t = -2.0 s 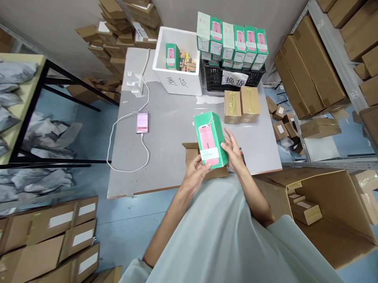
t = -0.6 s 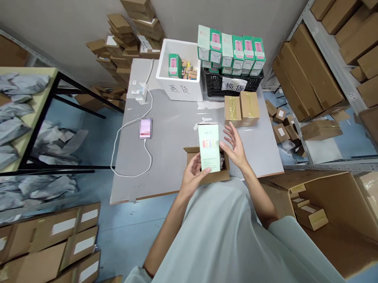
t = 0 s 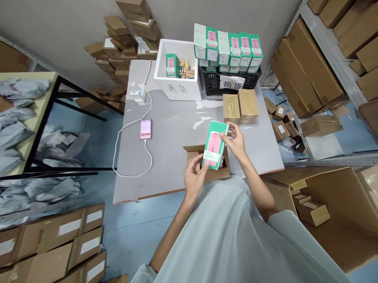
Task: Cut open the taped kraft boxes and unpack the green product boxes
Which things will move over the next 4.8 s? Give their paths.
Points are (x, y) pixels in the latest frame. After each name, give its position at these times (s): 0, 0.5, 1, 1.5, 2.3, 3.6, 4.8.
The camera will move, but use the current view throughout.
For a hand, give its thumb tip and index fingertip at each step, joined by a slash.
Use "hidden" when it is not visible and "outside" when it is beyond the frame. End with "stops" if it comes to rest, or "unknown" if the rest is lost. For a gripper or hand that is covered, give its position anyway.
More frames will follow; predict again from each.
green product box with pink picture: (216, 145) (221, 147) (207, 161) (221, 141) (217, 149) (207, 143) (184, 62)
left hand: (207, 160)/(201, 155) (207, 161)/(210, 162) (202, 143)/(209, 149) (209, 142)/(208, 141) (218, 137)/(214, 131) (199, 148)/(198, 148) (162, 87)/(162, 88)
right hand: (218, 134)/(225, 124) (226, 135)/(228, 128) (209, 182)/(208, 172) (238, 129)/(235, 136) (227, 152)/(221, 156) (207, 147)/(212, 135) unknown

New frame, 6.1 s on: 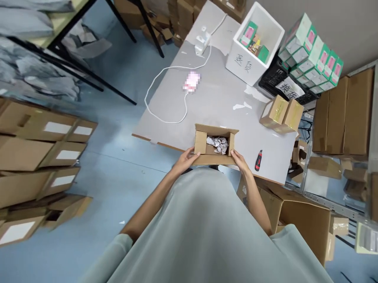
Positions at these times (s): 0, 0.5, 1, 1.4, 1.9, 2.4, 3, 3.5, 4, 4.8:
open kraft box with crumpled paper: (215, 145) (127, 147) outside outside outside outside outside outside hidden hidden
left hand: (200, 152)/(197, 148) (67, 171)/(85, 160) outside outside outside outside outside outside (44, 186)/(68, 175) (261, 172)/(255, 170)
right hand: (231, 151)/(229, 149) (128, 151)/(141, 144) outside outside outside outside outside outside (42, 203)/(103, 179) (247, 171)/(256, 164)

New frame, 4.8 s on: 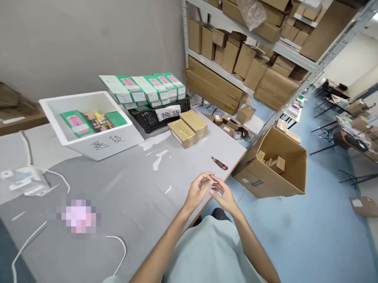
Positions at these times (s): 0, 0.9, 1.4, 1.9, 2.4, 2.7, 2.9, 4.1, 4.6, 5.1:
larger taped kraft box: (194, 124) (192, 119) (188, 147) (182, 191) (186, 190) (185, 190) (178, 192) (176, 195) (180, 194) (184, 194)
left hand: (212, 180)/(210, 182) (203, 154)/(202, 160) (194, 164)/(194, 170) (172, 198)/(165, 199) (180, 212)/(166, 209) (179, 209)/(171, 202) (170, 213)/(166, 207) (163, 219)/(164, 217) (162, 211)/(167, 212) (179, 216)/(167, 212)
right hand: (207, 192)/(208, 177) (188, 131)/(195, 121) unknown

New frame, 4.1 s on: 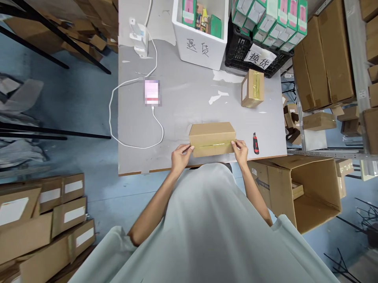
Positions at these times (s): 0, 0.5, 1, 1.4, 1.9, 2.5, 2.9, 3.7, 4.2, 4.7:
larger taped kraft box: (213, 139) (214, 141) (213, 142) (215, 138) (214, 138) (214, 138) (216, 139) (224, 147) (217, 143) (215, 143)
left hand: (193, 147)/(193, 145) (195, 140)/(196, 143) (199, 153)/(194, 142) (202, 148)/(199, 143) (202, 150)/(197, 142) (199, 155)/(197, 146) (196, 140)/(195, 138) (202, 141)/(204, 147) (203, 141)/(201, 142) (192, 136)/(196, 143)
right hand: (232, 141)/(231, 140) (233, 137)/(231, 141) (228, 150)/(228, 143) (227, 149)/(228, 147) unknown

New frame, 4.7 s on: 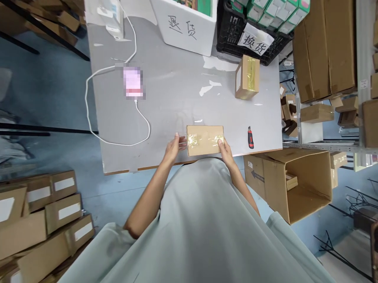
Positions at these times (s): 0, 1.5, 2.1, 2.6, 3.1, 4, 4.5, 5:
larger taped kraft box: (205, 140) (201, 139) (209, 136) (203, 137) (221, 136) stops
smaller taped kraft box: (247, 77) (247, 77) (247, 77) (247, 77) (247, 77) (247, 77) (251, 79) (258, 78)
left hand: (180, 132)/(186, 139) (174, 136)/(180, 142) (194, 140)/(192, 135) (176, 137)/(177, 136) (202, 134)/(202, 136) (228, 102)/(219, 95) (251, 96)/(248, 94) (256, 104)/(254, 98)
right hand: (220, 139)/(215, 132) (222, 139)/(218, 134) (221, 138)/(223, 126) (216, 139)/(214, 129) (242, 135)/(246, 129) (252, 97)/(251, 98) (261, 85)/(254, 85) unknown

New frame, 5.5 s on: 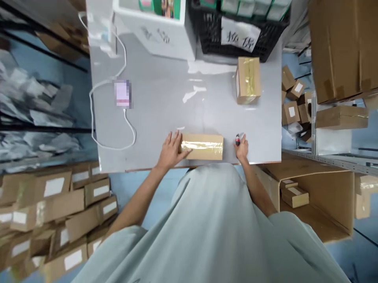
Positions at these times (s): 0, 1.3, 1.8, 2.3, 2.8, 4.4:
larger taped kraft box: (201, 146) (209, 145) (207, 144) (205, 145) (205, 146) (201, 141)
red and black utility knife: (238, 141) (184, 153) (183, 151) (226, 153) hidden (212, 147)
left hand: (193, 151)/(184, 135) (188, 157)/(188, 135) (188, 158)/(188, 135) (187, 157)/(185, 135) (194, 141)/(187, 132) (179, 141)/(181, 136)
right hand: (234, 145)/(245, 136) (184, 152)/(192, 149) (186, 150)/(189, 149) (222, 148)/(221, 148) unknown

